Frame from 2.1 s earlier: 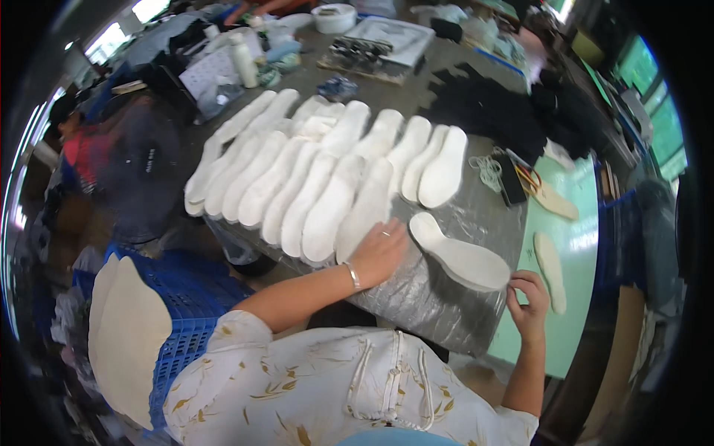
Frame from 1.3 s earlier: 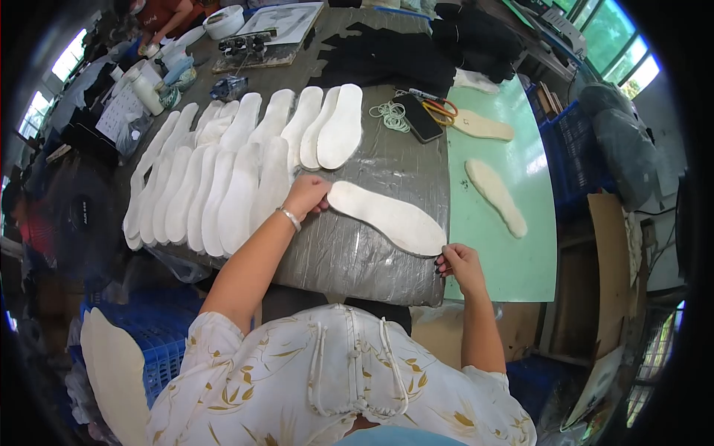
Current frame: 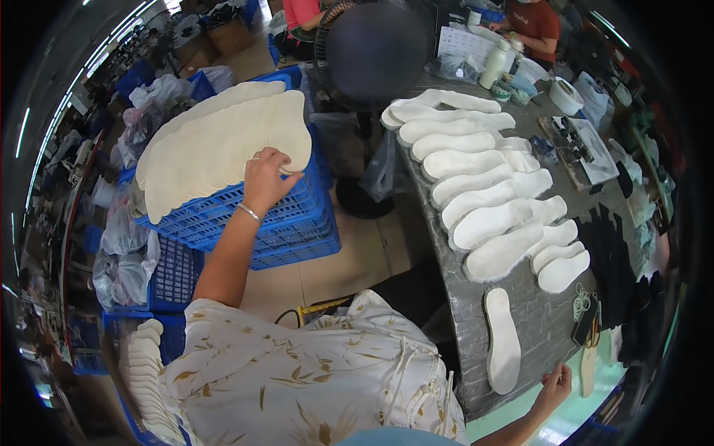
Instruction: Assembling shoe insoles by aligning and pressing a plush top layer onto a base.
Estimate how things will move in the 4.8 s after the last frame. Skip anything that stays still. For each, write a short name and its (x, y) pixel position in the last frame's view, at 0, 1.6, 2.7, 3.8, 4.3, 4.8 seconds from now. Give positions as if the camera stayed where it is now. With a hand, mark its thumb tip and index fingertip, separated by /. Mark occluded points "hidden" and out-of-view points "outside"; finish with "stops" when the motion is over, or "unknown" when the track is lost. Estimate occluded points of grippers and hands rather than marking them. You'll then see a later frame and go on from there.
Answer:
beige insole base: (290, 132) hidden (605, 344) (541, 368) (531, 370) (528, 369)
right hand: (562, 363)/(556, 365) (588, 338)/(593, 332) (618, 380)/(620, 371) (494, 391)/(486, 390) stops

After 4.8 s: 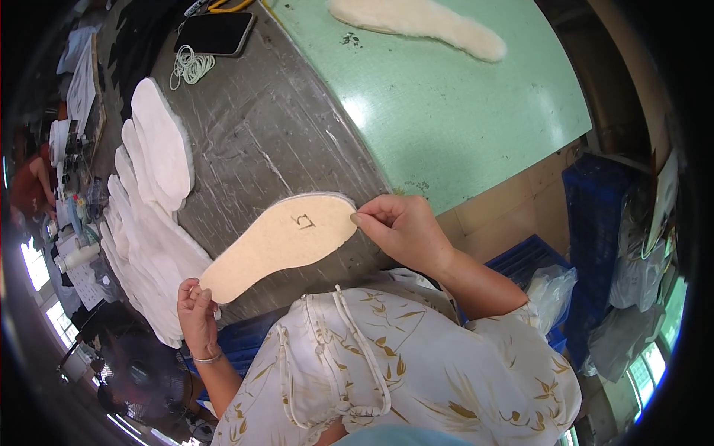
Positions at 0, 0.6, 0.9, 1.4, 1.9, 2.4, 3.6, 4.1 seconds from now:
white plush insole: (292, 196) (292, 196) (292, 196) (292, 196) (292, 196) (292, 196) (278, 218) (271, 212)
left hand: (206, 290)/(196, 279) (210, 289)/(200, 279) (212, 291)/(202, 281) (225, 294)/(215, 284) (233, 285)/(223, 270) (238, 276)/(229, 255) (232, 272)/(225, 266) (220, 280)/(209, 275)
right hand: (360, 220)/(363, 221) (362, 218)/(364, 219) (363, 216)/(365, 218) (370, 212)/(372, 214) (389, 204)/(390, 208) (392, 202)/(394, 207) (392, 200)/(394, 206) (387, 200)/(392, 185)

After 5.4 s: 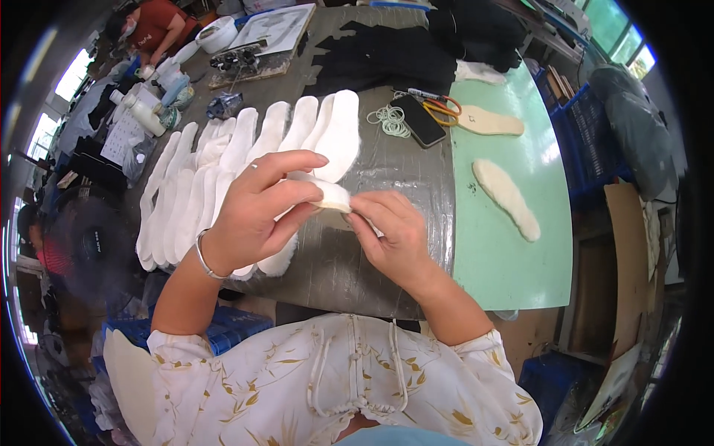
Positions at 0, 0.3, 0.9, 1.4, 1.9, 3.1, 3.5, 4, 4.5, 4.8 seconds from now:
white plush insole: (329, 192) (362, 171) (390, 228) (380, 241) (362, 248) (360, 211) (349, 216) (377, 223) (385, 243) (381, 250)
beige insole base: (329, 209) (354, 212) (389, 244) (382, 248) (365, 258) (364, 221) (339, 211) (378, 236) (385, 254) (379, 259)
left hand: (312, 210)/(316, 196) (343, 237)/(334, 180) (354, 247)/(365, 233) (358, 251)/(370, 237) (327, 262)/(328, 234) (350, 250)/(333, 209) (346, 219)/(353, 191) (347, 254)/(361, 225) (358, 263)/(374, 239) (361, 264)/(377, 245)
right hand: (351, 223)/(353, 202) (383, 212)/(381, 198) (415, 248)/(421, 224) (407, 256)/(407, 237) (430, 265)/(430, 256) (379, 242)/(382, 232) (364, 234)/(368, 198) (406, 226)/(414, 202) (412, 245)/(414, 226) (418, 247)/(416, 232)

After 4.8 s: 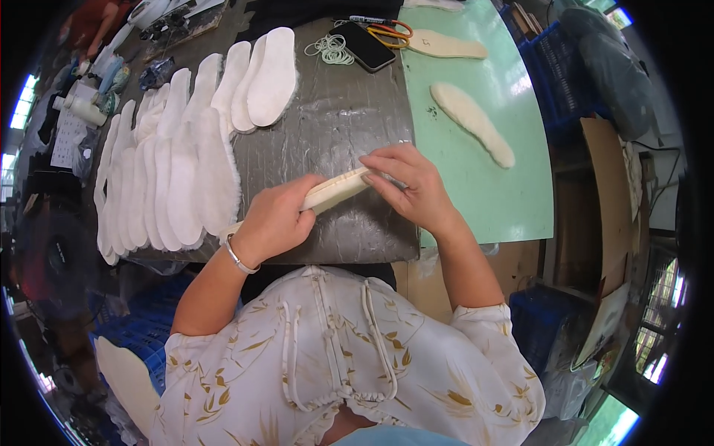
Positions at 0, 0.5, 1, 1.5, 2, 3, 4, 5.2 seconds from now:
white plush insole: (324, 186) (345, 182) (338, 194) (338, 192) (359, 174) (371, 186) (466, 116) (446, 123)
beige insole base: (327, 198) (345, 197) (337, 205) (339, 200) (348, 192) hidden hidden hidden
white plush insole: (216, 171) (216, 171) (216, 171) (216, 171) (216, 171) (216, 171) (216, 171) (207, 159)
left hand: (308, 208)/(323, 183) (315, 212)/(327, 188) (324, 210)/(335, 188) (342, 201)/(346, 187) (338, 184)/(342, 176) (333, 153)/(338, 149) (292, 208)/(291, 194) (207, 248)/(200, 240)
right hand: (371, 179)/(366, 161) (373, 190)/(379, 170) (371, 194)/(366, 177) (374, 189)/(369, 183) (384, 183)/(374, 170) (399, 172)/(397, 133) (470, 143)/(484, 108) (215, 188)/(215, 185)

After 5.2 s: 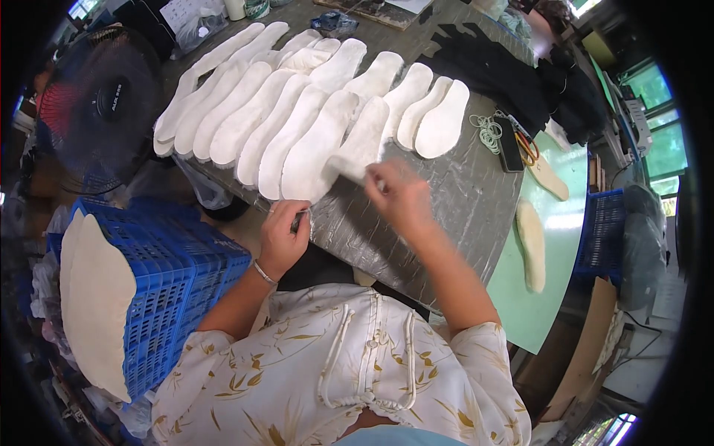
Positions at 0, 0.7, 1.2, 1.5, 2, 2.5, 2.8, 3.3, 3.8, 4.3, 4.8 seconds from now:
white plush insole: (361, 143) (420, 199) (420, 212) (433, 235) (411, 223) (417, 235) stops
beige insole base: (112, 295) (112, 295) (112, 295) (112, 295) (112, 295) (112, 295) (97, 272) (85, 262) (37, 240) hidden (559, 242)
left hand: (304, 217)/(305, 206) (375, 150)/(375, 139) (379, 117)/(375, 121) (385, 109)/(378, 106) (348, 140)/(344, 136) (205, 224)/(195, 215) (137, 282)/(124, 277) (67, 254)/(67, 255) unknown
right hand: (371, 177)/(374, 175) (450, 258)/(450, 251) (440, 277)/(443, 269) (485, 269)/(486, 259) (462, 248)/(458, 247) (476, 250)/(473, 253) (499, 246)/(495, 248) (503, 247)/(499, 247) (514, 241)/(512, 237) (534, 52)/outside (579, 207)/(591, 172)

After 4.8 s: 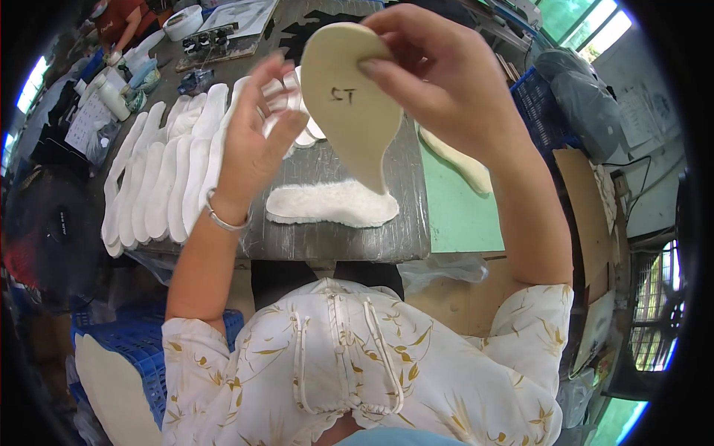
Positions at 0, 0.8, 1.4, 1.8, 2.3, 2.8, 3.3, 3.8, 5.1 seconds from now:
beige insole base: (355, 106) (364, 160) (384, 173) (387, 175) (384, 177) (386, 174) (381, 179) stops
left hand: (303, 114)/(278, 61) (266, 201)/(265, 189) (234, 211)/(236, 209) (232, 209)/(232, 208) (232, 210)/(233, 209) (231, 215)/(232, 212) (235, 220)/(235, 218) (239, 214)/(239, 208) (239, 214)/(238, 211)
right hand: (370, 73)/(361, 43) (430, 186)/(429, 183) (397, 222)/(394, 226) (393, 222)/(389, 227) (390, 222)/(388, 226) (396, 220)/(397, 221) (392, 222)/(391, 223) (394, 231)/(394, 224) (390, 218)/(389, 222)

